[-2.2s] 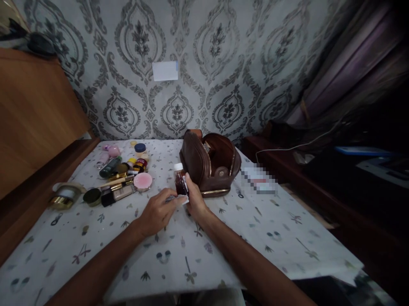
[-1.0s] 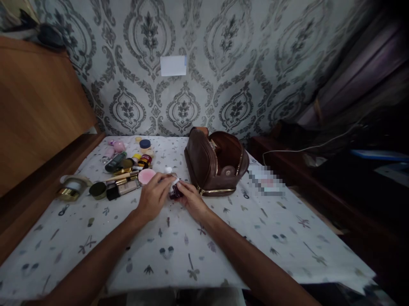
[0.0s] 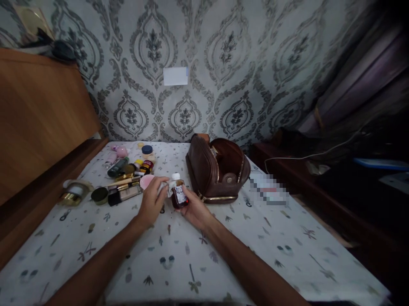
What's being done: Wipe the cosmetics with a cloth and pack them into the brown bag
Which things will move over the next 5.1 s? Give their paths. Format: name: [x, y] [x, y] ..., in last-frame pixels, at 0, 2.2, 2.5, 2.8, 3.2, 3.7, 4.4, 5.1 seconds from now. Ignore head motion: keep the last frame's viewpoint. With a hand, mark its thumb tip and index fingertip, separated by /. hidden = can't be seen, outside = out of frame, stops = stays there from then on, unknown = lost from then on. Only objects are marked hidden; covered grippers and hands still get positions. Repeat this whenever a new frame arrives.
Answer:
small amber bottle with white cap: [179, 191] [186, 185] [186, 183] [186, 184] [184, 184] [180, 188] [195, 198] [230, 153]
white wiping cloth: [167, 187] [186, 203] [172, 193] [171, 193] [168, 206] [168, 202] [173, 207] [177, 218]
left hand: [167, 185]/[171, 181] [183, 206]/[190, 204] [172, 191]/[174, 189] [173, 192]/[173, 192] [176, 198]/[177, 187] [180, 201]/[179, 187] [179, 202]/[183, 205] [186, 205]/[189, 206]
right hand: [181, 184]/[176, 189] [188, 180]/[183, 184] [184, 182]/[184, 181] [184, 184]/[186, 183] [182, 186]/[184, 181] [186, 178]/[181, 183] [198, 191]/[197, 186] [234, 147]/[227, 142]

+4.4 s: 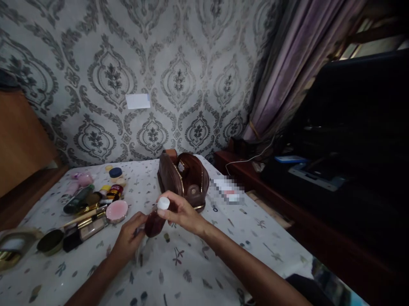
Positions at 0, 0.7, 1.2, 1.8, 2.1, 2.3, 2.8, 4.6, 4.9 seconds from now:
small amber bottle with white cap: [157, 219] [190, 167] hidden hidden hidden hidden hidden hidden hidden
white wiping cloth: [141, 233] [146, 244] [147, 243] [147, 245] [147, 246] [148, 244] [147, 244] [150, 242] [150, 242]
left hand: [147, 226]/[152, 227] [154, 227]/[158, 227] [153, 228]/[158, 227] stops
right hand: [158, 211]/[160, 206] [192, 162]/[186, 158] [187, 161]/[185, 158] [187, 162]/[184, 161] [190, 166]/[187, 164] [189, 167]/[187, 166] [190, 167]/[188, 165] [188, 177]/[182, 170] [190, 171]/[183, 170]

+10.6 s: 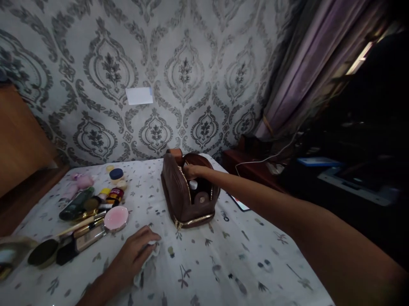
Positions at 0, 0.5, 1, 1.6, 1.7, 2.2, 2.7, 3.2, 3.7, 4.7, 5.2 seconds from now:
white wiping cloth: [147, 262] [146, 261] [88, 213] [119, 214] [124, 216] [123, 232] [128, 232] [134, 236] [140, 242] [131, 244] [131, 243]
round jar with pink lid: [116, 218] [116, 218] [116, 218] [123, 226] [124, 228] [131, 237] [142, 229] [145, 225] [149, 234] [146, 225] [144, 232]
left hand: [154, 244]/[161, 243] [152, 238]/[157, 238] [94, 204]/[98, 202] [119, 216]/[125, 207] [124, 219]/[131, 208] [127, 214]/[131, 209] [124, 217]/[130, 207] [131, 228]/[137, 212] [141, 237]/[148, 220] [125, 216]/[136, 215] [127, 219]/[135, 215]

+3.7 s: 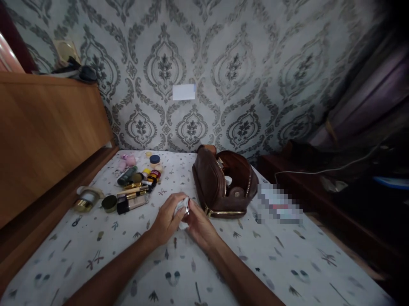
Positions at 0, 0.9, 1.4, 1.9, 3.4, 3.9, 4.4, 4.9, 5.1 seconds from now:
white wiping cloth: [183, 212] [173, 213] [170, 214] [171, 221] hidden hidden [183, 224] stops
round jar with pink lid: [187, 210] [182, 203] [182, 207] [194, 202] hidden hidden hidden hidden hidden
left hand: [184, 208]/[189, 198] [170, 190]/[176, 193] [168, 195]/[173, 194] [181, 212]/[176, 204] unknown
right hand: [189, 200]/[183, 199] [187, 198]/[182, 198] [189, 200]/[186, 190] [191, 221]/[193, 190] [233, 171]/[229, 169] [233, 173]/[226, 168] [236, 173]/[227, 167] [232, 173]/[231, 174] [232, 183]/[228, 179]

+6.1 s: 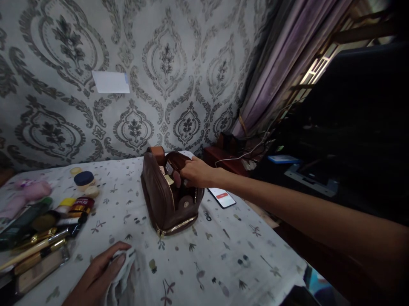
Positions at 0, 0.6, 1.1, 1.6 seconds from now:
right hand: [187, 184]/[185, 178] [176, 193]/[172, 189] [161, 201]/[154, 195] unknown

